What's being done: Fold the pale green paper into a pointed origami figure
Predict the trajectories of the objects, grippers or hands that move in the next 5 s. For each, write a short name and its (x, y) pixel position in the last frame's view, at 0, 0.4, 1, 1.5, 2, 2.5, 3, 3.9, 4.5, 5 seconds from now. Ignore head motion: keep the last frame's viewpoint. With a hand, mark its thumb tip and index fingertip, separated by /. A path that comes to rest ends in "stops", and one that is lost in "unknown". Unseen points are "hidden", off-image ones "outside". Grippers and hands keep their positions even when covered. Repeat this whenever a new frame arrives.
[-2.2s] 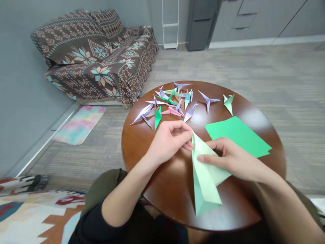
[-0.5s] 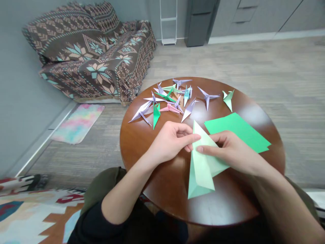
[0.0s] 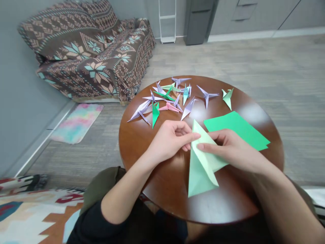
pale green origami paper: (204, 159) (203, 152) (206, 159) (205, 159) (205, 160) (203, 158) (206, 160) (206, 164) (201, 157) (205, 158)
left hand: (207, 139)/(194, 141) (203, 132)/(191, 134) (211, 137)/(197, 141) (209, 139)/(199, 141) (209, 138)/(198, 140) (207, 137)/(198, 139) (208, 139)/(199, 142) (196, 122)/(191, 128) (206, 135)/(197, 138) (209, 136)/(199, 141)
right hand: (194, 149)/(197, 154) (197, 135)/(202, 137) (194, 145)/(202, 155) (194, 144)/(207, 155) (194, 147)/(207, 153) (193, 149)/(204, 156) (196, 148)/(207, 157) (193, 152)/(206, 158) (193, 149)/(206, 157) (195, 146)/(206, 155)

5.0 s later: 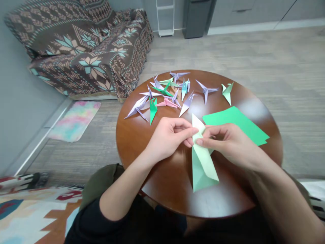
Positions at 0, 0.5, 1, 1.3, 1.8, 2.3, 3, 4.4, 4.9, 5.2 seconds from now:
pale green origami paper: (203, 154) (203, 158) (204, 158) (204, 163) (205, 162) (209, 165) (211, 167) (215, 172) (204, 158) (203, 161)
left hand: (207, 131)/(197, 137) (204, 131)/(195, 134) (205, 133)/(194, 134) (195, 121)/(189, 126) (201, 129)/(192, 131) (203, 132)/(195, 134) (206, 137)/(197, 136) (197, 141)/(193, 144) (203, 142)/(190, 145) (202, 142)/(196, 143)
right hand: (193, 142)/(204, 151) (191, 146)/(206, 153) (191, 141)/(195, 147) (190, 145)/(198, 152) (191, 142)/(197, 148) (194, 138)/(197, 144) (193, 138)/(196, 144) (199, 147)/(201, 153) (199, 144)/(201, 149) (199, 147)/(203, 151)

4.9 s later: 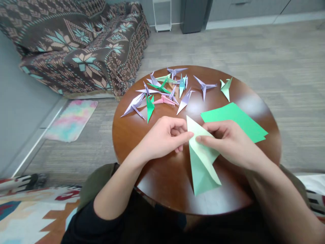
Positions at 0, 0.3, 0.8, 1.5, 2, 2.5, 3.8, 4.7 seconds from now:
pale green origami paper: (202, 157) (201, 160) (196, 157) (195, 164) (200, 172) (195, 160) (196, 128) (184, 130)
left hand: (201, 140)/(188, 143) (200, 140)/(194, 141) (195, 142)/(190, 141) (183, 143)/(185, 142) (166, 140)/(168, 141) (194, 146)/(190, 147) (192, 127)/(197, 132) (177, 121)/(186, 115)
right hand: (197, 142)/(199, 147) (197, 145)/(201, 149) (199, 149)/(203, 153) (198, 157)/(202, 161) (199, 160)/(203, 166) (195, 151)/(194, 156) (205, 139)/(197, 142) (189, 142)/(187, 147)

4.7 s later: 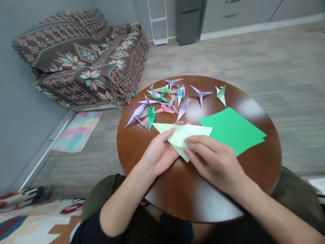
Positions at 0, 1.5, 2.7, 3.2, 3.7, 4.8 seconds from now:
pale green origami paper: (183, 138) (195, 153) (195, 153) (194, 152) (196, 156) (193, 153)
left hand: (177, 129)/(184, 123) (188, 142)/(181, 131) (181, 135)/(180, 137) (192, 145)/(188, 146) (192, 147)/(183, 152) (190, 147)/(185, 148)
right hand: (189, 149)/(187, 153) (189, 150)/(203, 160) (192, 151)/(202, 163) (190, 151)/(201, 162) (191, 149)/(198, 163) (188, 147)/(193, 158)

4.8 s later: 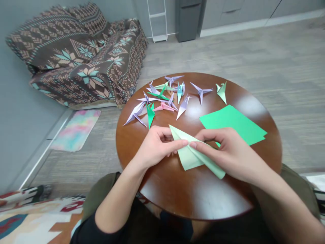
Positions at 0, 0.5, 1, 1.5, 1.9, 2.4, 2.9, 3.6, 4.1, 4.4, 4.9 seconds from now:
pale green origami paper: (193, 151) (192, 151) (191, 154) (188, 151) (187, 152) (188, 154) (190, 161) (192, 161) (191, 158) (190, 158) (190, 161)
left hand: (190, 145)/(185, 146) (191, 143)/(188, 145) (180, 134)/(172, 141) (187, 144)/(181, 143) (189, 150)/(187, 150) (185, 155)/(179, 155) (176, 151)/(174, 151) (161, 133)/(163, 137) (187, 159)/(186, 156) (187, 158)/(183, 157) (174, 145)/(171, 146)
right hand: (188, 145)/(193, 156) (188, 146)/(197, 159) (188, 147)/(198, 161) (188, 146)/(193, 158) (188, 149)/(194, 160) (188, 150)/(193, 160) (189, 155)/(202, 166) (191, 156)/(204, 168) (191, 152)/(198, 164) (189, 152)/(197, 163) (190, 156)/(203, 169)

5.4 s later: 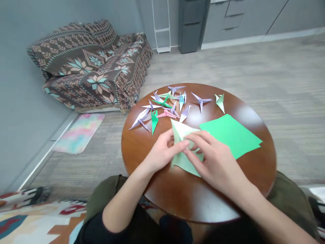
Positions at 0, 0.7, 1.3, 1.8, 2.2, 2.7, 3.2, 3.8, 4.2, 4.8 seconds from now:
pale green origami paper: (186, 146) (180, 143) (180, 139) (180, 142) (181, 144) (179, 135) (178, 136) (181, 149) (183, 153) (193, 162)
left hand: (193, 145)/(192, 137) (168, 133)/(167, 133) (170, 137)/(167, 136) (168, 138)/(168, 133) (171, 141)/(173, 133) (173, 136)/(159, 114) (174, 140)/(170, 127) (178, 153)/(158, 132) (179, 155)/(149, 132) (196, 172)/(187, 142)
right hand: (187, 149)/(184, 144) (198, 135)/(202, 142) (201, 133)/(202, 137) (191, 148)/(191, 130) (191, 147)/(190, 140) (194, 141)/(194, 138) (189, 145)/(190, 130) (188, 162)/(190, 141) (190, 164)/(190, 149) (195, 163)/(194, 150)

